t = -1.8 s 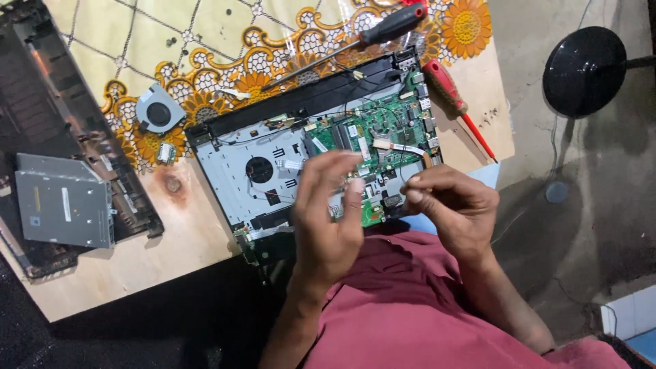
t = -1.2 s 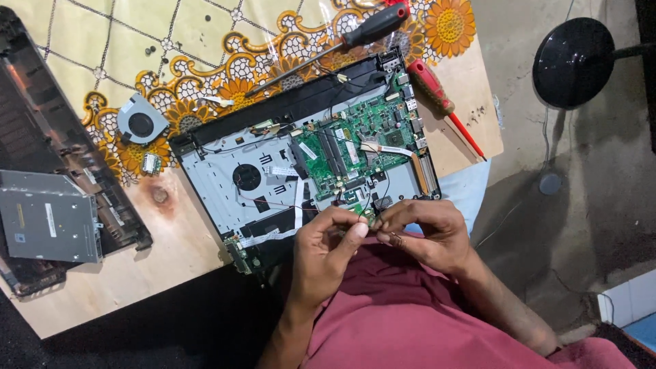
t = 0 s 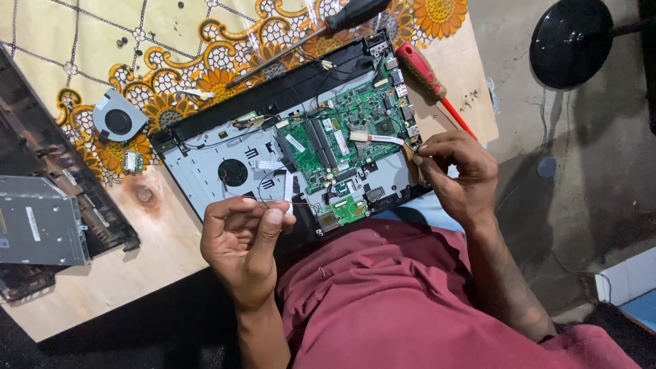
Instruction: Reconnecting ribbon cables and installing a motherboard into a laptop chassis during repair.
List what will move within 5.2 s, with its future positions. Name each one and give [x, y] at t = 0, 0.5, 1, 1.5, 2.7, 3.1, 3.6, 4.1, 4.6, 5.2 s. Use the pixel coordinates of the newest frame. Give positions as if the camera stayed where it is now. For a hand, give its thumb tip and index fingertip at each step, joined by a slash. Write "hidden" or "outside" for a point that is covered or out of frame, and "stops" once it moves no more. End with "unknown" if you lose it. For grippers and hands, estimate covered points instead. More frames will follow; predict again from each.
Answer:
thin black wire: [262, 189] [264, 177] [266, 167] [256, 159] [235, 158] [234, 153] [208, 181] [192, 200] [233, 207] [250, 196]
left hand: [275, 213]/[250, 204] [275, 210]/[268, 188] [266, 208]/[268, 199] [267, 215]/[256, 200] [266, 216]/[257, 201] [268, 216]/[259, 201] [273, 216]/[259, 207] [267, 212]/[253, 206] stops
right hand: [419, 162]/[421, 155] [420, 148]/[427, 138] [418, 148]/[427, 140] [424, 162]/[422, 150] [357, 267]/[355, 267] [356, 271]/[349, 271] [349, 270]/[341, 264] [348, 272]/[350, 269] stops

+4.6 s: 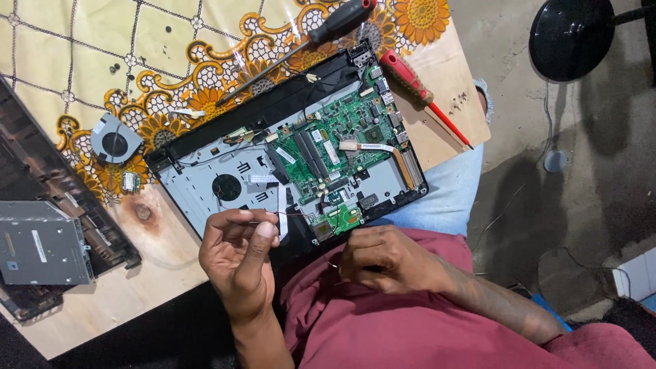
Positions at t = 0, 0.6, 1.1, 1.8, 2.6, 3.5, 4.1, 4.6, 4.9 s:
thin black wire: [228, 224] [244, 212] [251, 212] [273, 185] [262, 181] [263, 188] [257, 186] [251, 181] [243, 186]
left hand: [267, 230]/[245, 219] [269, 233]/[247, 218] [269, 233]/[244, 218] [274, 235]/[248, 223] [260, 237]/[250, 228] [252, 242]/[246, 229] [231, 243]/[223, 232] [235, 238]/[231, 225] [237, 237]/[228, 225]

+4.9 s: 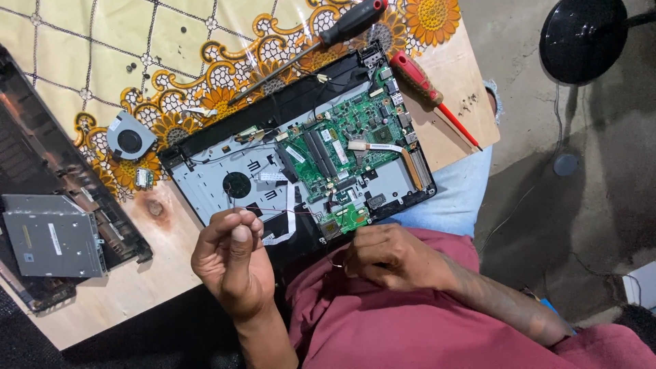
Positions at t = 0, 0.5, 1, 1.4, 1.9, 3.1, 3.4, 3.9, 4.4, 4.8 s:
thin black wire: [251, 182] [250, 174] [263, 173] [267, 182] [281, 207] [287, 190] [271, 181] [265, 186] [261, 189] [268, 186]
left hand: [244, 232]/[236, 220] [257, 235]/[226, 213] [260, 231]/[224, 204] [256, 226]/[244, 194] [271, 220]/[271, 203] [285, 209]/[287, 196] [262, 211]/[263, 199] [266, 212]/[264, 201] [253, 219]/[247, 205] [256, 218]/[247, 206]
right hand: [357, 274]/[354, 276] [360, 274]/[358, 274] [356, 275]/[356, 276] [393, 226]/[393, 222] [410, 177]/[411, 176] [402, 173]/[404, 175] [383, 194]/[382, 189] [374, 205]/[367, 197] [376, 205]/[371, 198] [383, 212]/[377, 195]

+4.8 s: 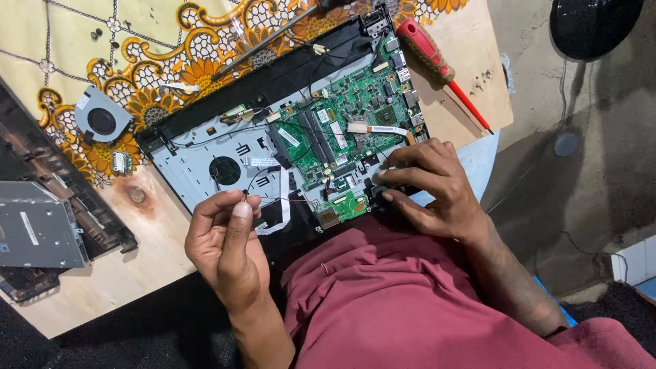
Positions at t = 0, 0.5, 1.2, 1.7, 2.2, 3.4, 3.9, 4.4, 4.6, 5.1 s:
thin black wire: [256, 172] [259, 171] [254, 173] [246, 172] [261, 179] [338, 177] [343, 170] [340, 162] stops
left hand: [245, 208]/[234, 195] [241, 212]/[232, 197] [237, 212]/[228, 196] [228, 217]/[211, 205] [240, 222]/[223, 228] [332, 216]/[329, 197] [335, 210]/[328, 191] [312, 197]/[298, 169] [312, 201]/[300, 170] [308, 204]/[301, 175]
right hand: [383, 198]/[377, 180] [360, 142]/[359, 123] [363, 150]/[359, 142] [362, 151]/[360, 143] [365, 151]/[362, 143] [436, 129]/[444, 123] [443, 131]/[446, 125] [421, 162]/[435, 117] [408, 163]/[431, 105] [414, 165]/[426, 108]

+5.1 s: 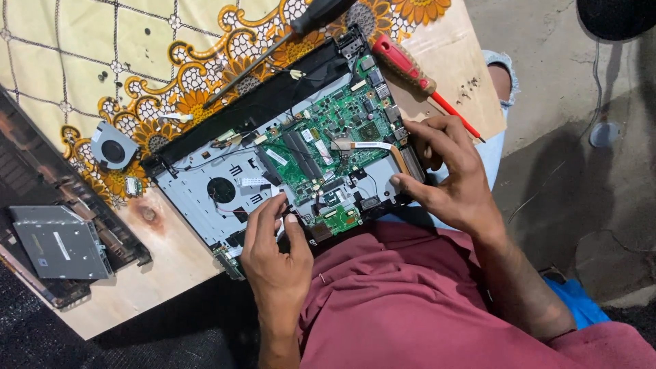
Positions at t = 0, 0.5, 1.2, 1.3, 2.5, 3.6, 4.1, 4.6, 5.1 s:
right hand: [393, 181]/[403, 124] [392, 179]/[401, 125] [392, 176]/[401, 123] [392, 177]/[401, 123] [392, 177]/[401, 124] [389, 169]/[405, 118] stops

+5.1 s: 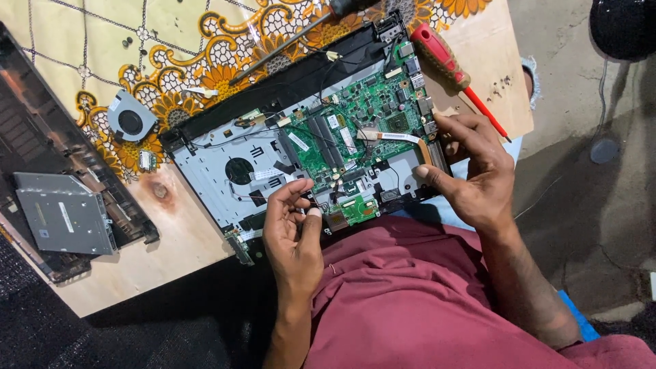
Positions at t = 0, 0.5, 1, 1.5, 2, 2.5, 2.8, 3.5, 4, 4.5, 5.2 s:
left hand: [317, 213]/[306, 181] [319, 214]/[310, 184] [320, 214]/[316, 187] [348, 194]/[335, 180] [340, 186]/[335, 188] [335, 187]/[334, 190] [337, 184]/[335, 189] [342, 190]/[338, 193] [264, 126]/[272, 113] [275, 107]/[273, 98] [274, 101]/[275, 105]

